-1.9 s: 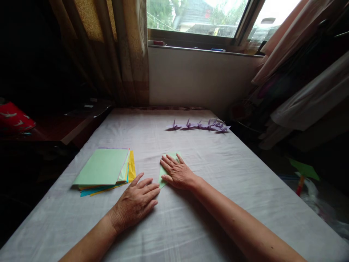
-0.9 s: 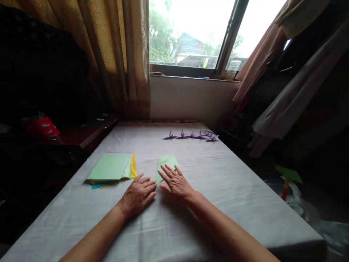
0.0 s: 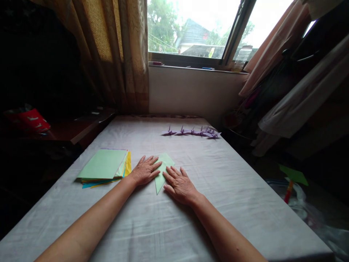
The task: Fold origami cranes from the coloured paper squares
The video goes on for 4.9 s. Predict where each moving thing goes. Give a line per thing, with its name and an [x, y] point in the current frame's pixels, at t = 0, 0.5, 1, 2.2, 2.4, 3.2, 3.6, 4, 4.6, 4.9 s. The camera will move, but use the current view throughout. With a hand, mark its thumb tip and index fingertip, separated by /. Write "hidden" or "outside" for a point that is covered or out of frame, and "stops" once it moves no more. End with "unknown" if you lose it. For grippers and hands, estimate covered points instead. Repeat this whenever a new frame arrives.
left hand: [160, 172]/[162, 164] [161, 167]/[163, 162] [161, 167]/[163, 160] [160, 184]/[162, 175] [160, 184]/[162, 175] [159, 180]/[159, 183] [154, 170]/[156, 163] [156, 167]/[157, 159] [146, 166]/[150, 168] [143, 173]/[148, 176]
right hand: [163, 186]/[162, 173] [159, 204]/[153, 187] [162, 207]/[153, 190] [166, 185]/[162, 170] [168, 177]/[166, 164] [161, 188]/[157, 173] [163, 205]/[154, 185] [169, 172]/[167, 160] [172, 167]/[167, 166] [177, 164]/[173, 168]

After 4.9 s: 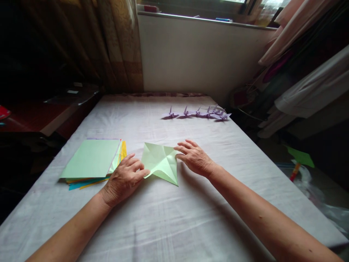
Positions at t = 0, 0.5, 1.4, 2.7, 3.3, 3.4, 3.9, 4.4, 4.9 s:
light green creased origami paper: [161, 161] [157, 167] [153, 165] [159, 166] [157, 162] stops
left hand: [142, 171]/[148, 174] [141, 185]/[148, 181] [157, 164]/[162, 164] [159, 205]/[164, 173] [150, 171]/[151, 158] [150, 171]/[155, 160] [166, 189]/[170, 175] [156, 175]/[156, 158] [150, 173]/[151, 160]
right hand: [182, 156]/[177, 160] [175, 183]/[170, 176] [168, 185]/[162, 169] [178, 171]/[175, 171] [178, 168]/[177, 170] [178, 168]/[178, 171] [177, 168]/[178, 170] [173, 171]/[172, 172] [177, 169]/[178, 172]

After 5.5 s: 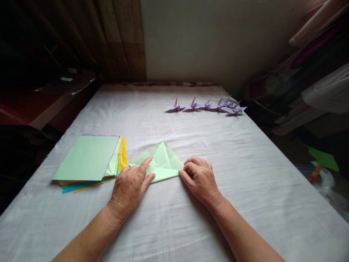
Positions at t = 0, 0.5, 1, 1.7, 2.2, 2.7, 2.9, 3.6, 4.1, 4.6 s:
light green creased origami paper: [160, 163] [160, 164] [160, 161] [158, 162] [158, 162] [159, 162] [159, 162] [158, 166] [161, 163] [163, 156]
left hand: [150, 173]/[150, 159] [151, 173]/[151, 160] [156, 179]/[165, 175] [155, 189]/[165, 177] [155, 188]/[165, 177] [160, 190]/[169, 178] [170, 194]/[174, 177] [139, 204]/[145, 186] [144, 179]/[144, 183] [146, 167]/[150, 168]
right hand: [182, 170]/[185, 175] [182, 169]/[184, 175] [182, 169]/[183, 171] [181, 170]/[178, 172] [176, 173]/[177, 173] [187, 170]/[186, 170] [186, 170]/[186, 170] [186, 170]/[186, 170] [186, 171]/[185, 170] [186, 163]/[175, 157]

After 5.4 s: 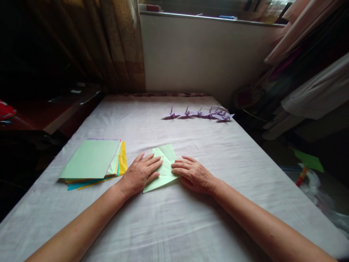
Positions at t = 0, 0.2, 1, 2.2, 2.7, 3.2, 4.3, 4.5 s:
light green creased origami paper: [164, 167] [163, 166] [159, 164] [159, 161] [159, 161] [159, 160] [157, 163] [156, 163]
left hand: [157, 173]/[162, 163] [151, 180]/[156, 174] [147, 186]/[149, 184] [150, 194]/[156, 182] [150, 193]/[156, 183] [152, 193]/[157, 182] [149, 196]/[154, 186] [143, 201]/[149, 191]
right hand: [180, 177]/[171, 175] [179, 175]/[173, 175] [170, 161]/[170, 163] [170, 160]/[172, 163] [169, 160]/[172, 162] [160, 170]/[166, 150] [160, 182]/[157, 165] [160, 183]/[156, 164]

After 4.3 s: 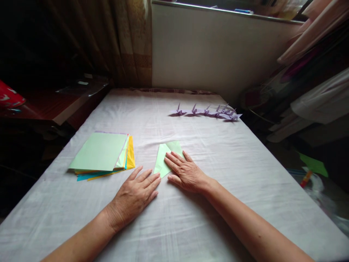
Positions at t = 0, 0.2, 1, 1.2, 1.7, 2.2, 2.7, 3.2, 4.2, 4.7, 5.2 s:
light green creased origami paper: [165, 158] [164, 158] [164, 159] [166, 157] [168, 159] [169, 159] [170, 158] [176, 162] [167, 160] stops
left hand: [157, 190]/[162, 180] [152, 193]/[157, 184] [156, 173]/[160, 164] [162, 165]/[165, 154] [164, 172]/[165, 154] [158, 156]/[166, 148] [155, 154]/[167, 148] [156, 157]/[159, 161] [165, 186]/[171, 174] [172, 183]/[173, 166] [156, 176]/[164, 170]
right hand: [167, 177]/[164, 160] [167, 177]/[164, 159] [167, 178]/[163, 161] [167, 187]/[162, 165] [179, 173]/[177, 156] [182, 166]/[178, 148] [189, 155]/[184, 158] [200, 163]/[189, 160] [191, 171]/[182, 161] [180, 176]/[177, 173] [183, 174]/[181, 175]

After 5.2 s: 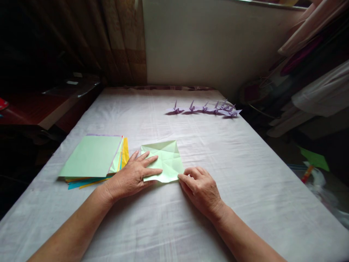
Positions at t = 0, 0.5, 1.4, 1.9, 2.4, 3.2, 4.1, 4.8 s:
left hand: [153, 181]/[161, 174] [158, 165]/[152, 165] [172, 191]/[174, 176] [171, 191]/[173, 174] [171, 190]/[174, 174] [171, 189]/[174, 174] [162, 193]/[171, 174] [145, 186]/[151, 165]

